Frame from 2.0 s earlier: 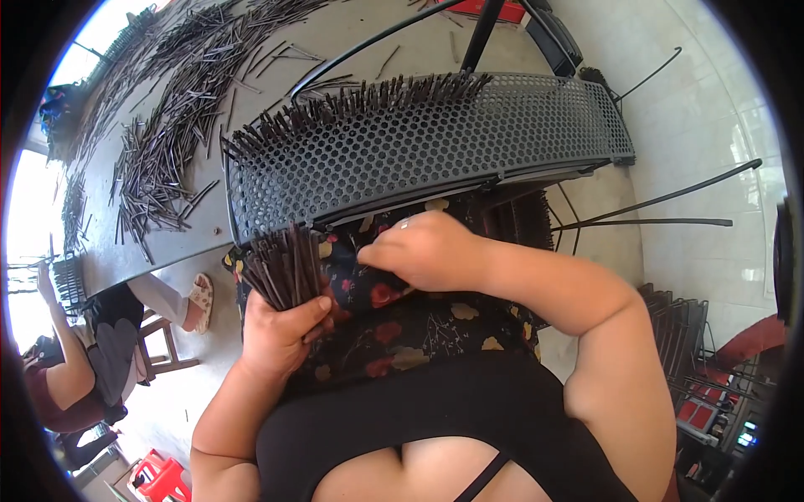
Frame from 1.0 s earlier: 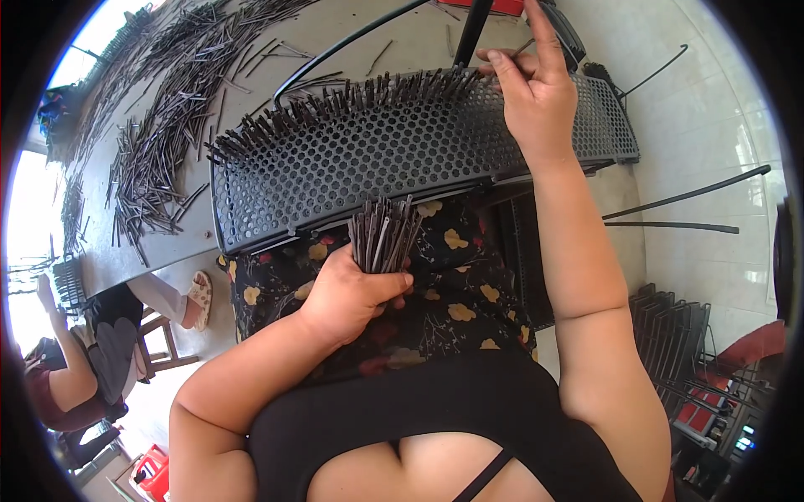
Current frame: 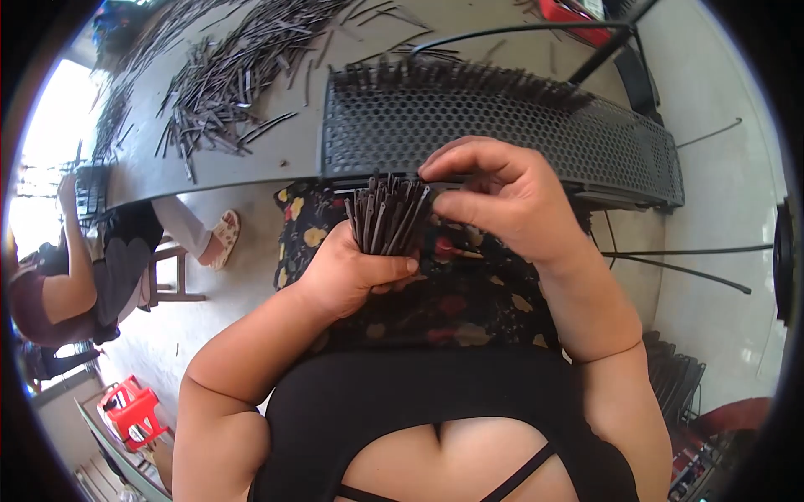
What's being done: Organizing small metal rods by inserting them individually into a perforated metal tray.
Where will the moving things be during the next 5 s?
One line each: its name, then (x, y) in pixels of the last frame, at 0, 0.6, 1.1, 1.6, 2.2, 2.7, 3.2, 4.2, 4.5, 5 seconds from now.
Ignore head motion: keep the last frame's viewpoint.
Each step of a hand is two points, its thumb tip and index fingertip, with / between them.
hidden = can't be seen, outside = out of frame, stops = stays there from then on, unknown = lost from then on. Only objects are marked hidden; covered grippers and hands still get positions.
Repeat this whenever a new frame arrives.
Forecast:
bundle of dark metal rods: (384, 222) (309, 211) (309, 203) (291, 196) (300, 199) (310, 200) (303, 199) (305, 196) (316, 199) (320, 200)
thin dark metal rod: hidden (338, 160) (350, 77) hidden hidden hidden hidden hidden hidden hidden
thin dark metal rod: hidden hidden hidden (330, 162) (352, 80) (384, 52) hidden hidden hidden hidden
thin dark metal rod: hidden hidden hidden hidden hidden hidden (338, 180) (357, 173) (420, 69) (400, 63)
left hand: (416, 267)/(421, 239) (349, 250)/(346, 224) (339, 230)/(340, 209) (325, 218)/(325, 203) (335, 223)/(333, 216) (345, 226)/(343, 213) (340, 221)/(341, 209) (344, 216)/(344, 203) (354, 224)/(351, 217) (358, 225)/(352, 218)
right hand: (436, 202)/(432, 179) (348, 121)/(356, 117) (363, 61)/(363, 53) (332, 158)/(331, 124) (356, 87)/(350, 68) (385, 53)/(396, 30) (339, 168)/(339, 142) (364, 139)/(369, 118) (448, 54)/(456, 47) (408, 61)/(408, 51)

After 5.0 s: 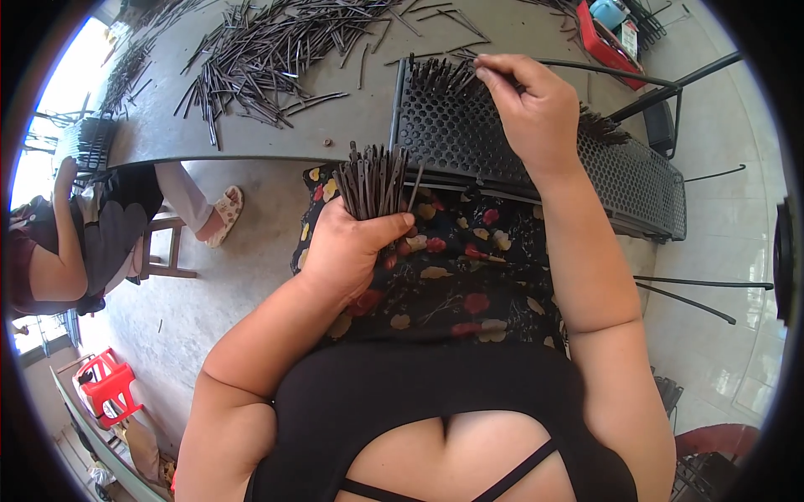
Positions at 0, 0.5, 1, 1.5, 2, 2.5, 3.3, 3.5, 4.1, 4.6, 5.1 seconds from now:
bundle of dark metal rods: (373, 186) (379, 190) (381, 192) (379, 194) (383, 192) (388, 192) (401, 194) (396, 195) (400, 200) (400, 190) (398, 189)
small bunch of dark metal rods: hidden hidden (524, 89) (519, 85) (512, 78) (482, 75) hidden hidden hidden hidden hidden
small bunch of dark metal rods: hidden hidden hidden hidden hidden hidden (455, 196) (455, 195) (455, 199) (553, 109) (546, 79)
left hand: (410, 217)/(403, 209) (418, 222)/(416, 202) (421, 228)/(413, 218) (419, 229)/(410, 219) (420, 226)/(412, 220) (424, 227)/(414, 218) (437, 234)/(438, 211) (432, 233)/(440, 208) (440, 234)/(443, 213) (438, 224)/(437, 209) (434, 224)/(432, 209)
right hand: (483, 71)/(484, 62) (417, 183)/(412, 143) (550, 83)/(557, 71) (537, 80)/(544, 72) (519, 72)/(525, 57) (494, 82)/(490, 66) (445, 197)/(450, 168) (447, 197)/(445, 166) (455, 194)/(450, 172) (572, 99)/(573, 83) (547, 71)/(555, 55)

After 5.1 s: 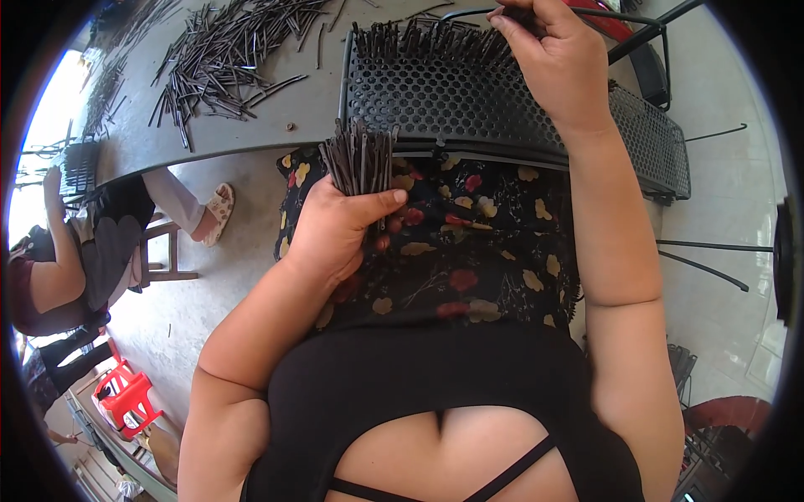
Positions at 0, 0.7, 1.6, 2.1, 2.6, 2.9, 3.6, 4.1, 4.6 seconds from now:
bundle of dark metal rods: (359, 163) (359, 163) (365, 162) (364, 167) (369, 152) (373, 146) (370, 151) (345, 151) (354, 157)
small bunch of dark metal rods: (505, 24) (502, 24) (522, 32) hidden hidden hidden hidden hidden hidden
small bunch of dark metal rods: hidden hidden hidden hidden (470, 121) (546, 56) (534, 53) hidden hidden
small bunch of dark metal rods: hidden hidden hidden hidden hidden hidden hidden (413, 110) (368, 42)
left hand: (402, 196)/(400, 180) (403, 195)/(400, 181) (404, 194)/(402, 178) (400, 196)/(403, 175) (415, 188)/(413, 172) (400, 175)/(410, 168) (407, 177)/(406, 168) (389, 177)/(390, 166) (377, 175)/(394, 158)
right hand: (504, 15)/outside (501, 19)/outside (531, 20)/(531, 1) (489, 51)/(491, 33) (509, 78)/(518, 62) (558, 49)/(571, 42) (541, 47)/(546, 43) (441, 69)/(443, 53) (370, 32)/(369, 18)

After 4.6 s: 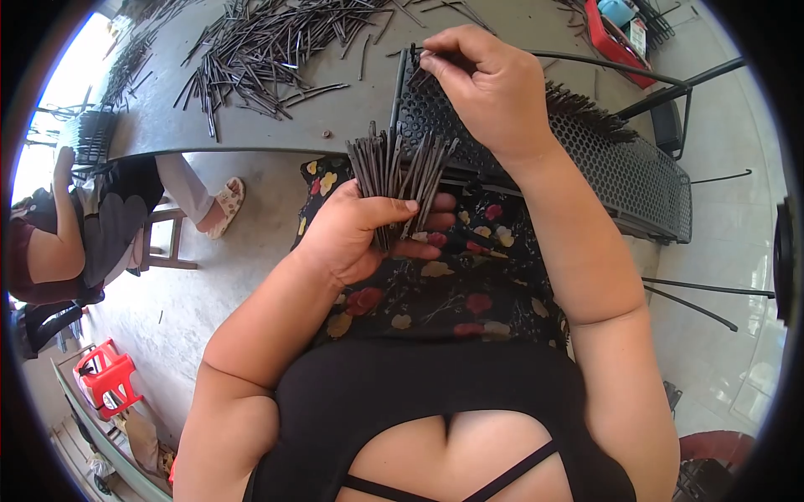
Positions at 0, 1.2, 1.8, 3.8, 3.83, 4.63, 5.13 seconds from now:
bundle of dark metal rods: (394, 176) (364, 161) (357, 156) (394, 170) (394, 172) (388, 169) (394, 177)
small bunch of dark metal rods: hidden (425, 149) (480, 79) hidden hidden hidden hidden
small bunch of dark metal rods: hidden hidden hidden (509, 89) (516, 85) (463, 65) hidden
left hand: (415, 197)/(431, 183) (403, 183)/(406, 171) (394, 180)/(392, 176) (421, 209)/(422, 195) (422, 210)/(423, 197) (415, 195)/(419, 188) (430, 204)/(435, 190)
right hand: (428, 57)/(429, 43) (432, 125)/(434, 105) (499, 71)/(506, 68) (530, 77)/(537, 63) (541, 74)/(550, 61) (479, 63)/(476, 44) (442, 174)/(448, 127)

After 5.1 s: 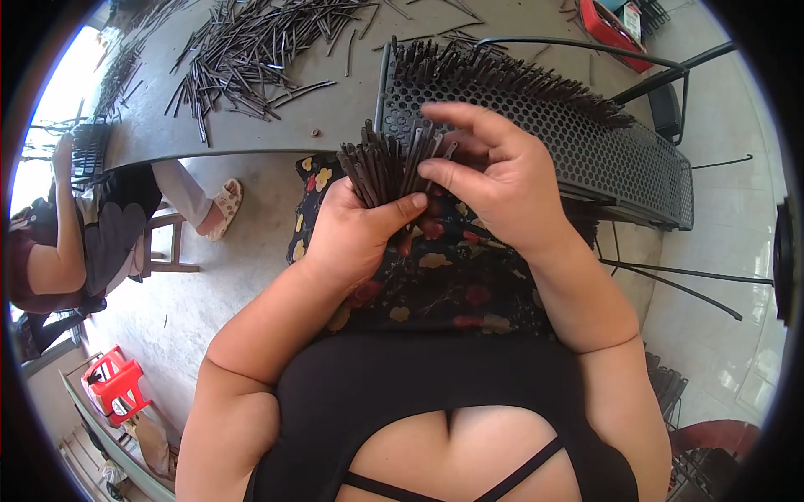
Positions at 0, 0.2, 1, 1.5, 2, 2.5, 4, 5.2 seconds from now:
bundle of dark metal rods: (383, 171) (388, 171) (386, 172) (390, 165) (389, 166) (387, 165) (389, 165) (409, 164)
small bunch of dark metal rods: hidden (435, 158) (434, 166) (508, 94) (523, 77) (516, 77) (508, 70) hidden
left hand: (421, 197)/(426, 183) (429, 200)/(435, 177) (420, 187)/(428, 175) (421, 194)/(424, 190) (420, 193)/(417, 191) (416, 190)/(413, 188) (418, 184)/(426, 179) (433, 194)/(442, 188)
right hand: (431, 165)/(435, 117) (443, 156)/(439, 124) (440, 157)/(436, 136) (556, 78)/(558, 68) (561, 74)/(565, 67) (548, 73)/(551, 67) (522, 68)/(516, 52) (578, 86)/(583, 74)

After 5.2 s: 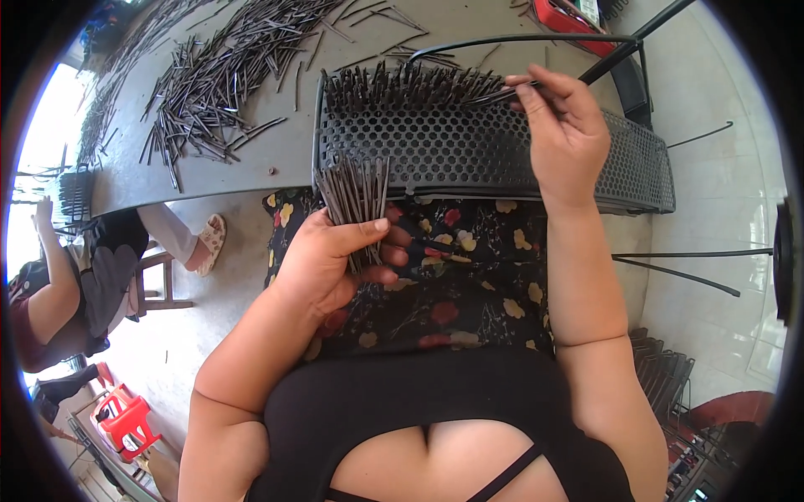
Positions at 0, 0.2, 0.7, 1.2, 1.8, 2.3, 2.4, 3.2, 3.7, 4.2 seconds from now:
bundle of dark metal rods: (356, 196) (357, 200) (358, 199) (355, 195) (356, 196) (339, 209) (328, 207) (313, 193) stops
thin dark metal rod: (505, 93) (480, 92) hidden hidden hidden hidden hidden hidden hidden hidden
thin dark metal rod: hidden hidden hidden (516, 98) (480, 91) hidden hidden hidden hidden hidden
small bunch of dark metal rods: hidden hidden hidden hidden hidden (371, 193) (368, 181) (360, 100) (331, 97) hidden
left hand: (380, 223)/(391, 214) (382, 214)/(400, 208) (386, 220)/(395, 210) (383, 217)/(396, 213) (378, 216)/(401, 217) (377, 226)/(386, 217) (365, 223)/(376, 214) (345, 208)/(360, 211) (348, 211)/(359, 213) (349, 213)/(365, 207)
right hand: (519, 86)/(523, 71) (487, 90)/(489, 75) (440, 144)/(444, 115) (542, 88)/(547, 75) (492, 88)/(490, 75) (377, 193)/(372, 163) (369, 182)/(367, 157) (394, 80)/(411, 76) (338, 91)/(337, 77) (343, 177)/(328, 138)

